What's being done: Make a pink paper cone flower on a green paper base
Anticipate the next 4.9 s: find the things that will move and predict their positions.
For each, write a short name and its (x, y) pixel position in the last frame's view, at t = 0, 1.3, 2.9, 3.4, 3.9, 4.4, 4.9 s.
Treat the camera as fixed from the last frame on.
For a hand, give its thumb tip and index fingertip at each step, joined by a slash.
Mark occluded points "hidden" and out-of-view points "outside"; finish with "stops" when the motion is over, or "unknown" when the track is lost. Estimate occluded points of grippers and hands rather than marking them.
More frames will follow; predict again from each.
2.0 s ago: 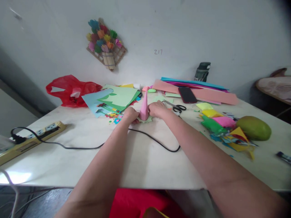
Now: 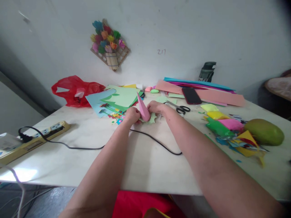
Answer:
pink paper cone: (143, 109) (141, 108) (138, 109) (151, 104) (154, 105) (157, 103) (158, 100)
green scalloped paper ring: (150, 119) (150, 116) hidden (142, 108) (147, 111) (150, 108) (149, 103)
left hand: (140, 116)/(142, 115) (141, 109)/(142, 112) (140, 107)/(139, 108) (141, 106)/(140, 107) (138, 98)/(141, 102) (146, 105)/(143, 108) (146, 99)/(142, 102)
right hand: (148, 113)/(146, 113) (145, 109)/(145, 110) (143, 114)/(140, 101) (146, 107)/(147, 95) (158, 97)/(160, 96) (162, 97)/(164, 96) (163, 94)/(166, 92)

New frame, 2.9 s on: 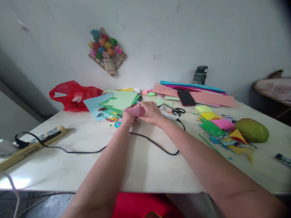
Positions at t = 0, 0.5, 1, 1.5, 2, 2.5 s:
pink paper cone: (135, 111) (148, 107) (151, 108) (154, 105) (154, 102) (151, 103)
green scalloped paper ring: hidden (139, 111) (144, 113) (147, 111) (146, 105) (138, 108)
left hand: (137, 110)/(137, 111) (139, 108)/(137, 110) (135, 101)/(138, 104) (143, 108)/(140, 111) (143, 102)/(139, 104) (136, 98)/(134, 104)
right hand: (140, 116)/(137, 104) (143, 109)/(144, 98) (154, 100)/(156, 99) (158, 99)/(160, 98) (159, 96)/(162, 95) (156, 94)/(154, 97)

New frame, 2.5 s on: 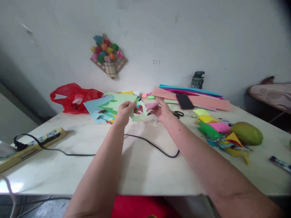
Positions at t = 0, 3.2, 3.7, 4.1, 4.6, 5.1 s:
pink paper cone: (151, 106) (143, 110) (142, 110) (142, 110) (141, 110) (142, 113)
green scalloped paper ring: (139, 111) (143, 110) (146, 110) (145, 109) (143, 106) (146, 109)
right hand: (156, 98)/(154, 101) (150, 104)/(152, 107) (150, 105)/(152, 108) (153, 101)/(150, 102) (141, 115)/(143, 100) (148, 106)/(149, 108)

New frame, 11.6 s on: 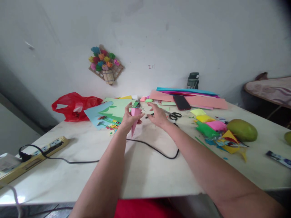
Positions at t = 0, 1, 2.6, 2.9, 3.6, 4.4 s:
pink paper cone: (135, 119) (134, 115) (140, 113) (140, 114) (140, 116) (140, 120)
green scalloped paper ring: (135, 107) (136, 110) (140, 113) (140, 113) (141, 116) (142, 119)
left hand: (144, 113)/(131, 103) (142, 118)/(133, 102) (139, 122)/(133, 110) (140, 122)/(132, 109) (143, 123)/(140, 110) (140, 112)/(138, 110)
right hand: (149, 115)/(147, 104) (144, 122)/(134, 109) (144, 110)/(146, 112) (145, 111)/(148, 114) (145, 112)/(152, 116) (146, 113)/(147, 116)

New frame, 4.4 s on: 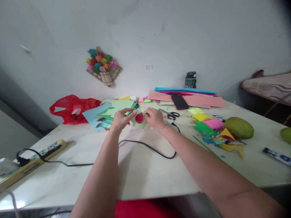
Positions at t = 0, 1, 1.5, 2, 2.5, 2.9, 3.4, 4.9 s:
pink paper cone: (138, 121) (136, 123) (133, 128) (132, 128) stops
white hot glue gun: (166, 119) (166, 119) (158, 117) (158, 117) (157, 103) (155, 103) (147, 101) (148, 104)
right hand: (144, 114)/(145, 116) (141, 116)/(142, 117) (160, 121)/(159, 117) (161, 120)/(162, 116) (154, 110)/(157, 110) (150, 109)/(153, 109) (145, 104)/(147, 108) (148, 109)/(150, 111)

